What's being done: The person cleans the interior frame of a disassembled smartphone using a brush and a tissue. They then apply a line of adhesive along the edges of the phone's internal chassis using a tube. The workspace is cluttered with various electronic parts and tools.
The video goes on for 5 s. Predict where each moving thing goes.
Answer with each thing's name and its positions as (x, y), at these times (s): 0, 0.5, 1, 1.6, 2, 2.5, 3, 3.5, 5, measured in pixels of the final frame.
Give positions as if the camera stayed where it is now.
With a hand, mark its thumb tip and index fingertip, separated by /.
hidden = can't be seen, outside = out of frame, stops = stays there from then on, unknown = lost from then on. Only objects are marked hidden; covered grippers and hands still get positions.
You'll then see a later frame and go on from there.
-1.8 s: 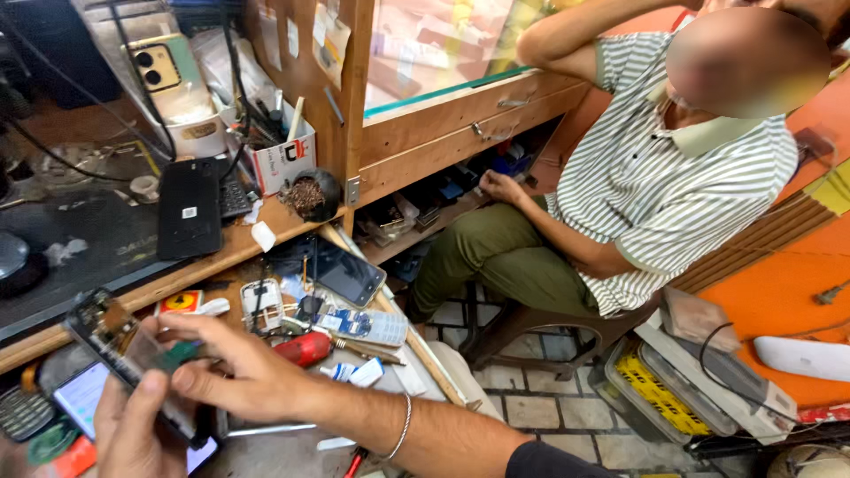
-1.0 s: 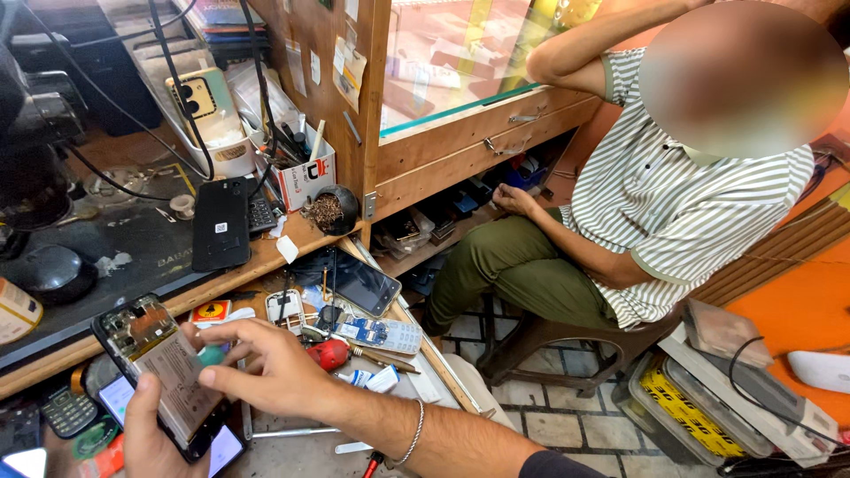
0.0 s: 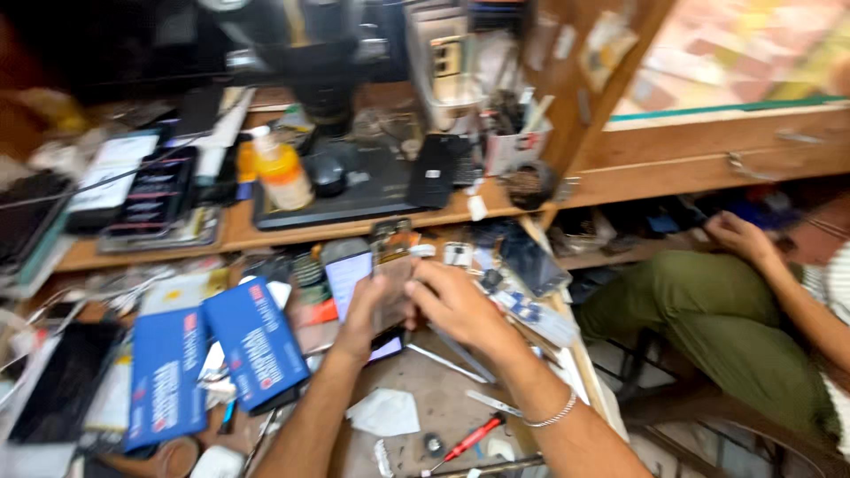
smartphone chassis frame: (393, 279) (411, 283) (411, 291) (393, 281) (389, 282) (402, 284) (400, 284) (374, 252) (369, 270)
silver phone battery: (394, 293) (409, 297) (411, 306) (396, 297) (388, 296) (403, 298) (403, 297) (401, 288) (380, 188)
left hand: (379, 277)/(413, 268) (402, 281)/(431, 276) (410, 288)/(433, 286) (390, 279)/(417, 262) (379, 278)/(414, 262) (394, 285)/(418, 269) (382, 277)/(424, 271) (373, 270)/(396, 249) (335, 247)/(381, 235)
right hand: (409, 287)/(418, 300) (424, 271)/(432, 257) (429, 269)/(434, 262) (416, 277)/(428, 267) (403, 291)/(410, 298) (413, 292)/(417, 301) (427, 289)/(411, 294) (422, 290)/(430, 300) (434, 255)/(436, 243)

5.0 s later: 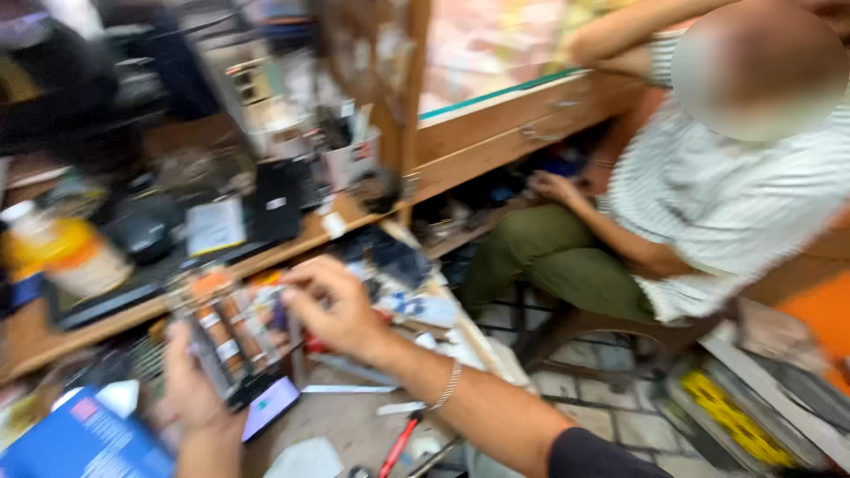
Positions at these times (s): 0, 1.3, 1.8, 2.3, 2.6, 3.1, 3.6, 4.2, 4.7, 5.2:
smartphone chassis frame: (228, 337) (276, 365) (281, 361) (298, 365) (279, 355) (229, 346) (260, 329) (297, 275) (291, 284) (301, 282)
teal-backed display panel: hidden hidden hidden hidden hidden (224, 354) (243, 338) (216, 362) (159, 413) outside
left hand: (174, 327)/(233, 295) (262, 352)/(297, 334) (264, 347)/(303, 336) (286, 352)/(315, 333) (252, 343)/(286, 325) (208, 346)/(216, 313) (232, 343)/(247, 315) (153, 360)/(232, 321) (152, 404)/(180, 367) (93, 469)/(31, 456)
right hand: (294, 297)/(294, 285) (281, 338)/(280, 328) (283, 336)/(281, 327) (296, 339)/(301, 327) (289, 335)/(298, 326) (273, 366)/(257, 317) (283, 367)/(274, 305) (320, 294)/(291, 278) (325, 308)/(283, 288) (359, 284)/(289, 289)

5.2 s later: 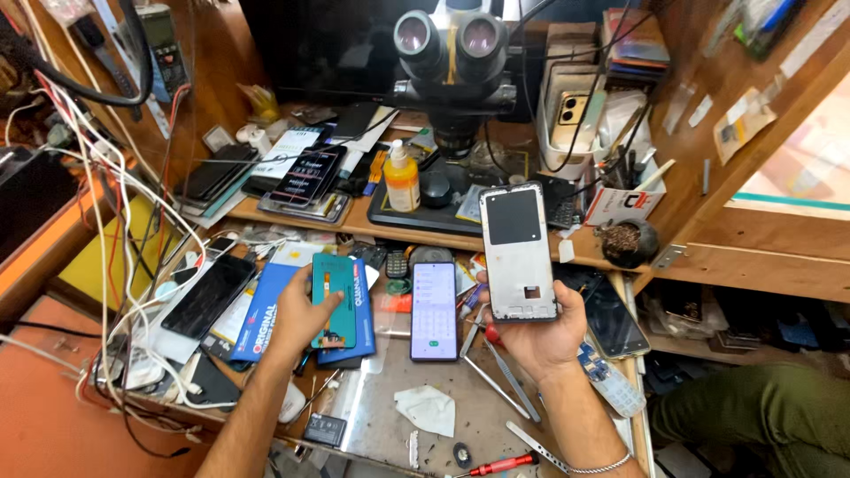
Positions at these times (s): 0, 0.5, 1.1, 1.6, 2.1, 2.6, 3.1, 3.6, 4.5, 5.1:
smartphone chassis frame: (518, 254) (500, 260) (439, 296) (435, 298) (457, 301) (458, 297) (469, 307) (465, 300) (424, 274) (393, 259)
left hand: (341, 292)/(324, 264) (420, 268)/(416, 238) (379, 220)/(454, 214) (374, 219)/(447, 210) (428, 248)/(435, 231) (437, 254)/(453, 236) (438, 247)/(494, 262) (435, 247)/(481, 254) (364, 236)/(419, 214) (340, 220)/(386, 201)
right hand: (564, 282)/(505, 254) (548, 283)/(484, 264) (478, 308)/(450, 315) (478, 314)/(452, 324) (479, 300)/(469, 316) (483, 295)/(468, 281) (511, 273)/(515, 274) (483, 286)/(496, 263) (446, 332)/(462, 286) (508, 304)/(509, 295)

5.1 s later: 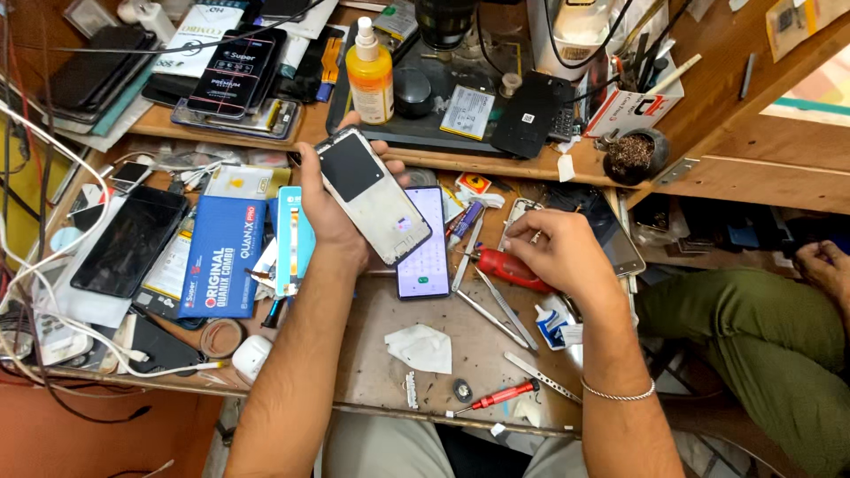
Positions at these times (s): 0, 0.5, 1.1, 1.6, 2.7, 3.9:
smartphone chassis frame: (373, 197) (350, 191) (421, 229) (442, 248) (446, 245) (412, 213)
blue and white adhesive tube: (555, 324) (555, 324) (557, 331) (573, 173) (561, 210) (477, 315)
left hand: (295, 146)/(356, 115) (261, 148)/(336, 112) (348, 161)/(425, 142) (369, 174)/(457, 154) (373, 173)/(470, 162) (339, 159)/(417, 131)
right hand: (513, 242)/(513, 232) (595, 177)/(584, 171) (565, 357)/(567, 329) (546, 203)/(571, 187) (557, 216)/(565, 188) (493, 318)/(486, 308)

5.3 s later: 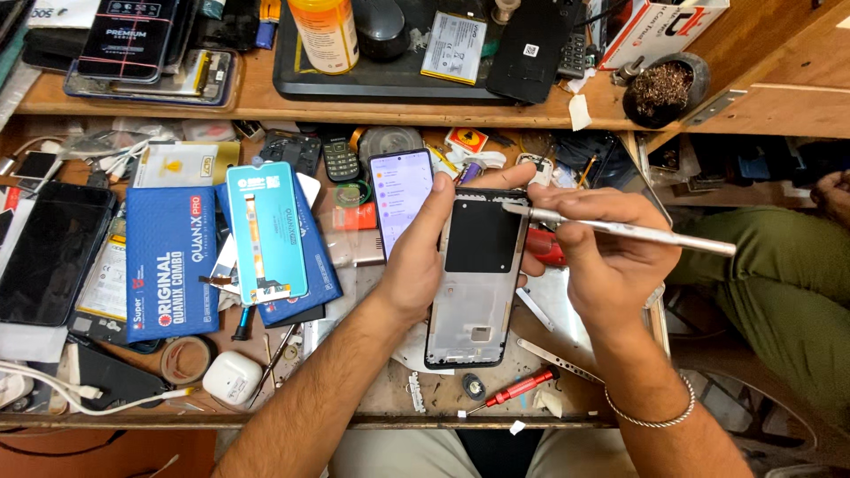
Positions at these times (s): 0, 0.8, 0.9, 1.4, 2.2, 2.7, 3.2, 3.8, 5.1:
smartphone chassis frame: (475, 279) (476, 281) (476, 282) (475, 283) (423, 239) (392, 229) (318, 204) (401, 291) (449, 284)
silver craft knife: (622, 230) (616, 233) (616, 232) (619, 229) (697, 167) (561, 207) (445, 370) (570, 253) (531, 322)
white tissue: (412, 352) (412, 352) (412, 352) (412, 352) (412, 352) (412, 352) (411, 361) (488, 227) (447, 214)
left hand: (437, 170)/(531, 170) (443, 177)/(534, 184) (445, 179)/(534, 184) (446, 183)/(526, 185) (374, 143)/(417, 139) (353, 130)/(374, 133) (245, 130)/(253, 121) (464, 220)/(469, 220) (436, 210)/(446, 200)
right hand: (568, 227)/(573, 217) (555, 213)/(565, 212) (555, 213)/(563, 213) (554, 212)/(563, 208) (672, 140)/(656, 122) (521, 183)/(510, 157) (422, 385)/(417, 370) (510, 241)/(542, 240) (489, 279)/(497, 271)

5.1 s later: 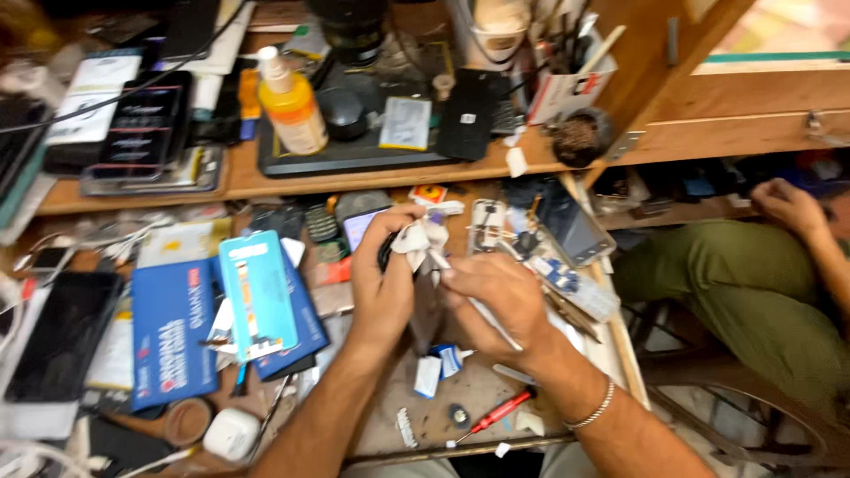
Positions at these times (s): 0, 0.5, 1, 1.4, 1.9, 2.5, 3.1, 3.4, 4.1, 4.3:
smartphone chassis frame: (422, 299) (413, 287) (427, 272) (425, 302) (432, 313) (426, 305) (424, 297) stops
silver craft knife: (485, 315) (492, 290) (504, 275) (524, 270) (498, 282) (513, 274) (506, 267) stops
white tissue: (420, 244) (403, 228) (456, 253) (430, 244) (449, 264) (424, 244) stops
left hand: (404, 238)/(412, 230) (405, 226)/(418, 210) (449, 254)/(453, 243) (426, 250)/(436, 233) (445, 254)/(447, 252) (412, 230)/(426, 225) (414, 230)/(422, 230) (415, 230)/(423, 233) (420, 236)/(422, 232) (421, 237)/(423, 234)
right hand: (452, 288)/(453, 277) (463, 274)/(463, 260) (476, 263)/(480, 262) (499, 257)/(496, 266) (471, 273)/(474, 271) (493, 273)/(497, 256) (496, 265)/(491, 253) stops

